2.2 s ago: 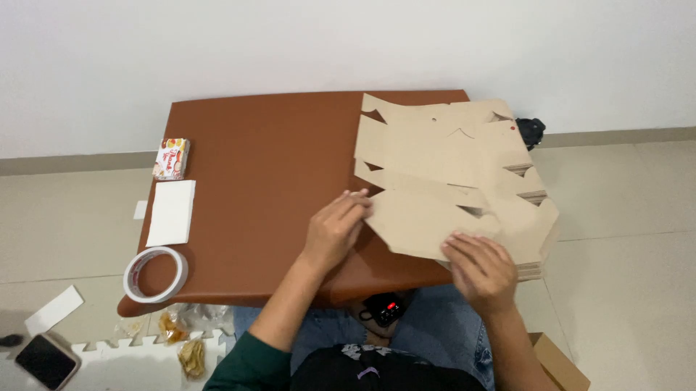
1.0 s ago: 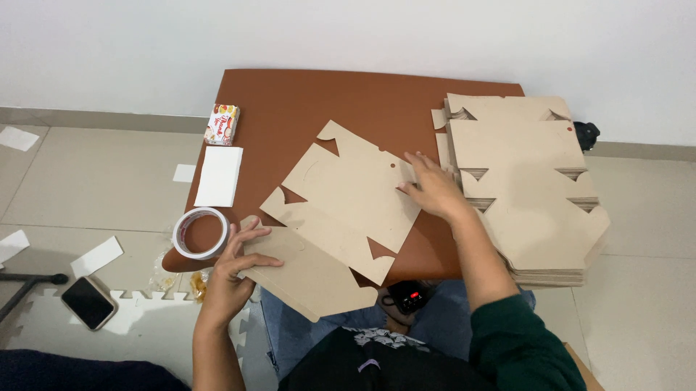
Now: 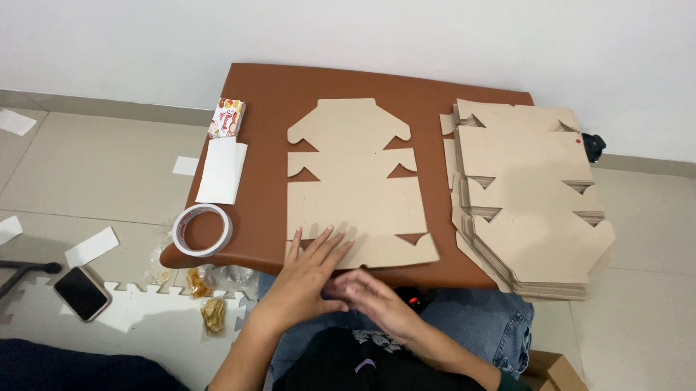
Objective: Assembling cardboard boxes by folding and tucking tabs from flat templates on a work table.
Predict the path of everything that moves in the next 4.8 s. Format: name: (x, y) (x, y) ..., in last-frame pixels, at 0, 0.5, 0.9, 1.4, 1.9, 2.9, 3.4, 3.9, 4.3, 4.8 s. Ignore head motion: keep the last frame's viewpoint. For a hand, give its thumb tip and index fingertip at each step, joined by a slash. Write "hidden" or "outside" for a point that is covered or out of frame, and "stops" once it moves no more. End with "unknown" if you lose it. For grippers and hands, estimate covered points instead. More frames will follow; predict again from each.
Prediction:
red and brown cardboard box template: (355, 187) (358, 201) (373, 191) (370, 189) (371, 189) (379, 233) (376, 217) stops
left hand: (345, 310)/(352, 242) (319, 283)/(342, 255) (321, 228)/(311, 221) (320, 229)/(315, 208) (319, 226)/(315, 207) (313, 278)/(320, 274) (320, 225)/(305, 203) (315, 225)/(316, 211) (315, 222)/(314, 212) (349, 210)/(336, 164)
right hand: (348, 289)/(336, 285) (405, 289)/(386, 266) (417, 238)/(417, 238) (373, 267)/(376, 232) (317, 273)/(327, 231) (442, 282)/(436, 276) (426, 229)/(445, 200) (314, 249)/(320, 210) (399, 241)/(403, 212) (407, 207)/(412, 169)

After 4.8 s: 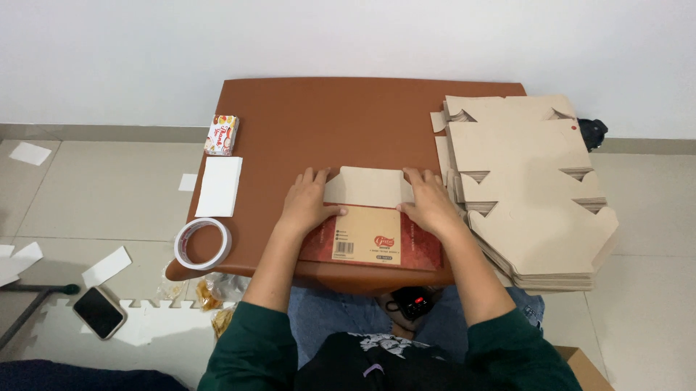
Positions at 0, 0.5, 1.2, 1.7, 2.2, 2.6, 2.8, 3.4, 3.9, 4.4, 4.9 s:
red and brown cardboard box template: (369, 223) (367, 226) (344, 197) (331, 217) (347, 218) (346, 211) (362, 211) (376, 212) (375, 216) (365, 210) (353, 200)
left hand: (343, 215)/(328, 170) (344, 220)/(325, 190) (301, 194)/(288, 190) (281, 233)/(275, 237) (281, 242)/(260, 229) (291, 242)/(263, 221) (313, 235)/(298, 195) (381, 251)/(366, 214) (377, 191)/(356, 163) (377, 266)/(342, 203) (318, 228)/(309, 197)
right hand: (402, 208)/(405, 170) (402, 212)/(405, 179) (359, 209)/(341, 182) (333, 211)/(319, 207) (422, 219)/(412, 228) (387, 245)/(381, 224) (387, 244)/(382, 224) (389, 246)/(386, 221) (388, 247)/(383, 221) (379, 243)/(375, 211) (398, 244)/(369, 222)

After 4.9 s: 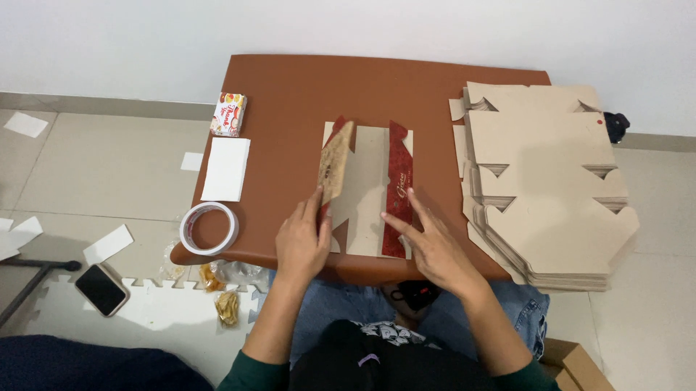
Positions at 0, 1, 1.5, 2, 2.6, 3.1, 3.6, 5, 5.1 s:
red and brown cardboard box template: (367, 193) (344, 189) (343, 191) (346, 193) (345, 193) stops
left hand: (328, 220)/(320, 187) (410, 241)/(418, 214) (413, 245)/(417, 221) (372, 279)/(373, 221) (354, 223)/(359, 190) (347, 228)/(350, 222) (313, 253)/(321, 228) (279, 222)/(267, 194) (281, 225)/(272, 207)
right hand: (411, 241)/(383, 216) (434, 208)/(442, 185) (427, 235)/(416, 226) (403, 274)/(410, 222) (412, 232)/(418, 225) (386, 237)/(371, 236) (348, 234)/(349, 232) (311, 232)/(315, 226) (314, 234)/(311, 230)

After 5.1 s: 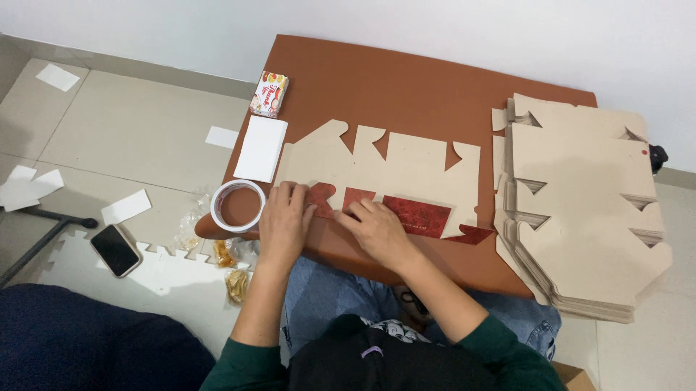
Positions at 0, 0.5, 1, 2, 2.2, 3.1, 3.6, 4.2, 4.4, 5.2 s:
red and brown cardboard box template: (378, 182) (379, 182) (386, 184) (415, 181) (416, 178) (416, 174) (408, 170) (403, 171) stops
left hand: (313, 210)/(306, 191) (320, 220)/(312, 208) (368, 217)/(327, 191) (397, 235)/(388, 197) (404, 230)/(394, 194) (406, 229)/(398, 194) (406, 230)/(402, 189) (406, 234)/(412, 204) stops
right hand: (344, 224)/(342, 219) (341, 238)/(328, 211) (480, 251)/(476, 227) (455, 280)/(474, 270) (445, 273)/(468, 262) (427, 244)/(470, 219) (420, 246)/(416, 218) (421, 189)/(429, 168) (419, 186)/(440, 166) (421, 152)/(421, 144)

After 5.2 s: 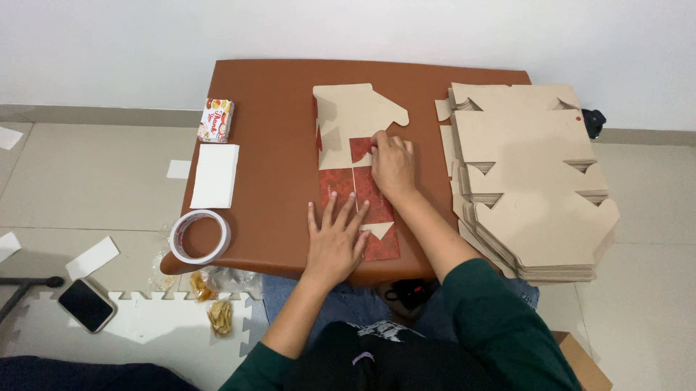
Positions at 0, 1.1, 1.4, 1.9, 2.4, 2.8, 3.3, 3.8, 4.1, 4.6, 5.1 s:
red and brown cardboard box template: (355, 172) (354, 173) (354, 172) (352, 170) (352, 167) (357, 176) (363, 195) (362, 185) (359, 177) (354, 172) (351, 167)
left hand: (369, 233)/(370, 204) (368, 233)/(369, 204) (367, 233)/(368, 204) (367, 234)/(368, 203) (367, 233)/(368, 203) (378, 233)/(368, 202) (345, 221)/(374, 208) (353, 213)/(353, 211) (359, 209)/(359, 210) (359, 206)/(363, 212) (370, 226)/(375, 219)
right hand: (375, 152)/(373, 144) (370, 117)/(366, 98) (368, 106)/(364, 91) (378, 135)/(376, 119) outside outside (420, 296)/(425, 275) (397, 258)/(395, 256) (392, 239)/(393, 237) (386, 230)/(383, 225) (417, 219)/(395, 202)

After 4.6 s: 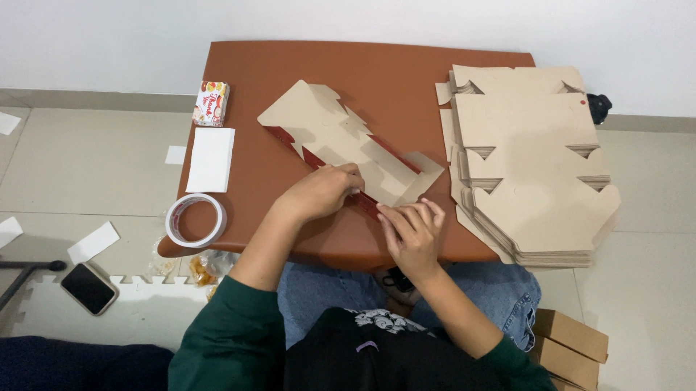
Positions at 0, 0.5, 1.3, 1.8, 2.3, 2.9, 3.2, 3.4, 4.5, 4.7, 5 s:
left hand: (356, 190)/(360, 197) (366, 210)/(372, 203) (349, 245)/(352, 222) (326, 237)/(322, 238) (325, 229)/(323, 232) (331, 225)/(331, 223) (335, 221)/(339, 212) (334, 221)/(332, 206) (331, 213)/(333, 210) stops
right hand: (382, 213)/(379, 208) (414, 203)/(391, 185) (365, 232)/(357, 227) (352, 201)/(351, 199) (357, 205)/(358, 203) (355, 203)/(352, 203) (358, 201)/(352, 204) (357, 200)/(353, 207) (402, 178)/(398, 171) (392, 182)/(387, 181) (381, 184)/(379, 183)

